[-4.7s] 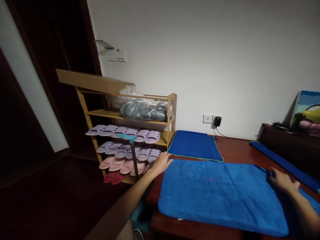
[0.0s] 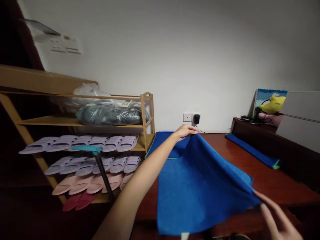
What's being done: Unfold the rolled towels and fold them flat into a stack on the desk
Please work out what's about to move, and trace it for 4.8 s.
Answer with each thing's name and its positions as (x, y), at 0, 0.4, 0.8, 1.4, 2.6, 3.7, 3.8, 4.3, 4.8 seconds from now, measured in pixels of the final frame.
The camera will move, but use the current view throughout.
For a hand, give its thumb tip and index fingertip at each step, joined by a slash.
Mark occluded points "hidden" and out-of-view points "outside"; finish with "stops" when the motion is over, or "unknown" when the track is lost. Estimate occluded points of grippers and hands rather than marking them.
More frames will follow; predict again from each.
light blue towel with pink mark: (200, 183) (215, 172) (214, 163) (199, 150) (179, 194) (180, 184) (179, 185) (180, 182) (178, 181)
left hand: (198, 134)/(199, 132) (185, 128)/(185, 127) (180, 116)/(180, 118) (163, 104)/(163, 107) (123, 135)/(129, 131) (159, 145)/(161, 143) (166, 149)/(168, 144) (175, 154)/(173, 147) (164, 196)/(166, 177)
right hand: (259, 204)/(258, 194) (263, 155)/(264, 147) (268, 136)/(269, 130) unknown

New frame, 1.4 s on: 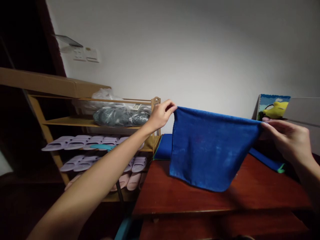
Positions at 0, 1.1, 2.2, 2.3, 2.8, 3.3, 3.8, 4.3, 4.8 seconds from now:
light blue towel with pink mark: (207, 148) (193, 183) (186, 183) (186, 184) (186, 181) stops
left hand: (176, 107)/(175, 110) (147, 133)/(150, 129) (167, 146)/(168, 144) (173, 150)/(174, 145) (181, 154)/(179, 148) (174, 191)/(175, 174) (171, 204)/(174, 182) (170, 195)/(174, 177) (178, 162)/(174, 154)

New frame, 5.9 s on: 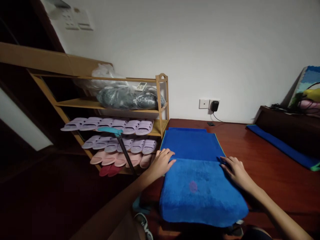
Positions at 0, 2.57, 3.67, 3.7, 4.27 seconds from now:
light blue towel with pink mark: (200, 189) (199, 145) (193, 157) (193, 157) (191, 152)
folded dark blue towel with green trim: (191, 144) (191, 144) (191, 144) (191, 144) (216, 150)
left hand: (175, 159)/(176, 156) (167, 103)/(167, 106) (185, 134)/(182, 128) (185, 134)/(182, 129) (186, 173)/(189, 157)

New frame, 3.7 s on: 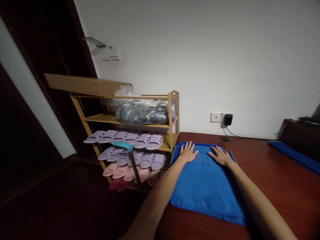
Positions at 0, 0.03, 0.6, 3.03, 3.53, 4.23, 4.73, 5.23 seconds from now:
light blue towel with pink mark: (206, 179) (206, 179) (205, 175) (206, 151) stops
large blue towel with green trim: (296, 155) (296, 155) (296, 155) (296, 155) (294, 166) (288, 198) (249, 210) (250, 215)
folded dark blue towel with green trim: (205, 145) (205, 145) (238, 178) (230, 154) stops
left hand: (197, 151)/(193, 144) (197, 151)/(194, 145) (200, 204)/(203, 182) (199, 168)/(199, 158) (199, 169)/(199, 158) (199, 169)/(199, 158) (202, 181)/(207, 172) (201, 233)/(214, 210)
right hand: (209, 153)/(212, 147) (209, 154)/(212, 148) (211, 197)/(210, 177) outside unknown

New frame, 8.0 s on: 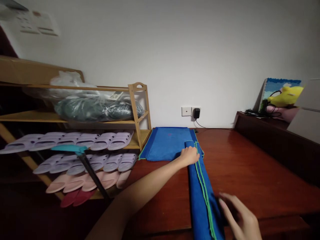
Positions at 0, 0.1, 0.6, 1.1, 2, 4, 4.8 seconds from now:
large blue towel with green trim: (202, 190) (202, 189) (202, 189) (191, 189) (190, 195) (190, 184) (191, 175)
left hand: (199, 155)/(195, 155) (201, 162)/(196, 161) (200, 168)/(197, 169) (167, 163)/(165, 167) (136, 175)/(137, 173) (141, 139)/(141, 140) (145, 137)/(147, 138)
right hand: (217, 198)/(214, 193) (211, 188)/(211, 189) (211, 183)/(213, 188) (217, 184)/(218, 189) (221, 162)/(221, 164) (242, 147)/(240, 148) (231, 142)/(232, 142)

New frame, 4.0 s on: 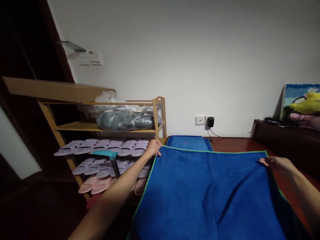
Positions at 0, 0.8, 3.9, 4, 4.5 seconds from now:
large blue towel with green trim: (210, 195) (210, 185) (222, 196) stops
left hand: (162, 146)/(162, 147) (165, 144)/(166, 145) (156, 228)/(165, 202) (155, 229)/(164, 203) (154, 231)/(163, 204)
right hand: (266, 158)/(264, 159) (252, 152)/(253, 152) unknown

